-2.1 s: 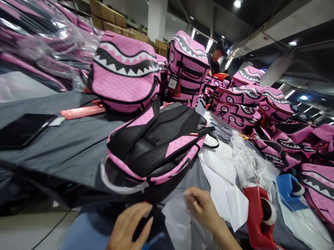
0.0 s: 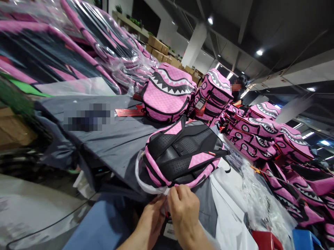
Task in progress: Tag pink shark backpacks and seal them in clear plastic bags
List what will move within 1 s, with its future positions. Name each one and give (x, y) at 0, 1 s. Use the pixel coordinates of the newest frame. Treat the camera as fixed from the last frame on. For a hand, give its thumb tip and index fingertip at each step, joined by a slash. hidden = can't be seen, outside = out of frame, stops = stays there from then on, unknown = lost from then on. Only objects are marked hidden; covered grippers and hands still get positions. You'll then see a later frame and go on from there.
white tissue wrapping sheet: (166, 207) (195, 205)

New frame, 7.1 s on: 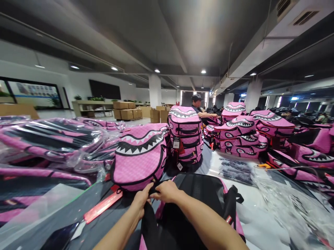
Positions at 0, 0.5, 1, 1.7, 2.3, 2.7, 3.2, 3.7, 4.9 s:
pink and black shark backpack: (192, 219) (189, 223) (194, 226) (192, 210) (190, 219) (187, 233) (189, 224) (185, 240) (182, 235)
right hand: (153, 197)/(157, 198) (156, 199)/(153, 195) outside (216, 183)/(217, 182) (225, 186)/(233, 189) (217, 181)/(221, 175) (195, 189)/(197, 173) (197, 207)/(196, 192) (201, 187)/(198, 179)

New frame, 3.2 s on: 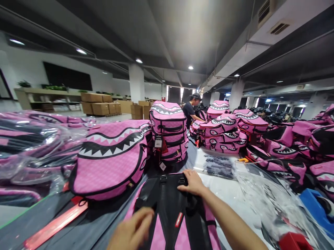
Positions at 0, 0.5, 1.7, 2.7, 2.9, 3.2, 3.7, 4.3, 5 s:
pink and black shark backpack: (170, 226) (164, 244) (162, 239) (156, 214) (156, 230) outside outside outside (166, 248)
right hand: (178, 189)/(180, 172) (179, 207)/(178, 191) (184, 185)/(182, 178) (149, 192)/(146, 181) (162, 224)/(155, 213) (162, 240)/(161, 220) outside outside (177, 203)/(176, 199)

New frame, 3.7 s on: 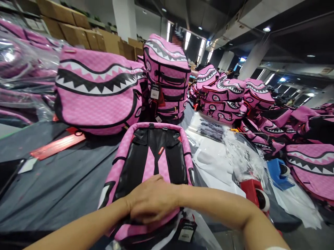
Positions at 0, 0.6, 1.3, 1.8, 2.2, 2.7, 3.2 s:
pink and black shark backpack: (151, 181) (152, 177) (158, 175) (158, 172) (158, 170) (158, 166) (152, 184)
clear plastic bag: (210, 131) (210, 131) (210, 131) (210, 131) (205, 132) (187, 136) (162, 156)
left hand: (166, 185)/(165, 179) (158, 174)/(160, 161) (161, 159)/(163, 149) unknown
right hand: (141, 210)/(137, 205) (143, 221)/(143, 212) (170, 150)/(169, 147) (198, 135)/(199, 137) unknown

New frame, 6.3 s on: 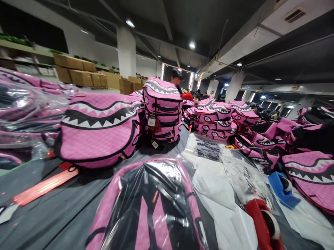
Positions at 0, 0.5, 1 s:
pink and black shark backpack: hidden (151, 198) (153, 185)

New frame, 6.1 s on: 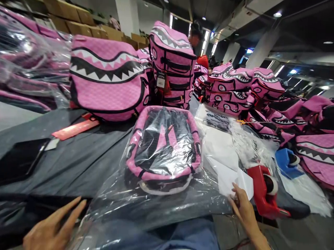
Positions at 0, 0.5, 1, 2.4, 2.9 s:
clear plastic bag: (162, 167) (162, 163) (166, 157) (178, 149) (178, 149)
right hand: (230, 196)/(229, 186) (234, 185)/(225, 186) (223, 172)/(218, 175) (290, 205)/(283, 212) (290, 213)/(292, 222)

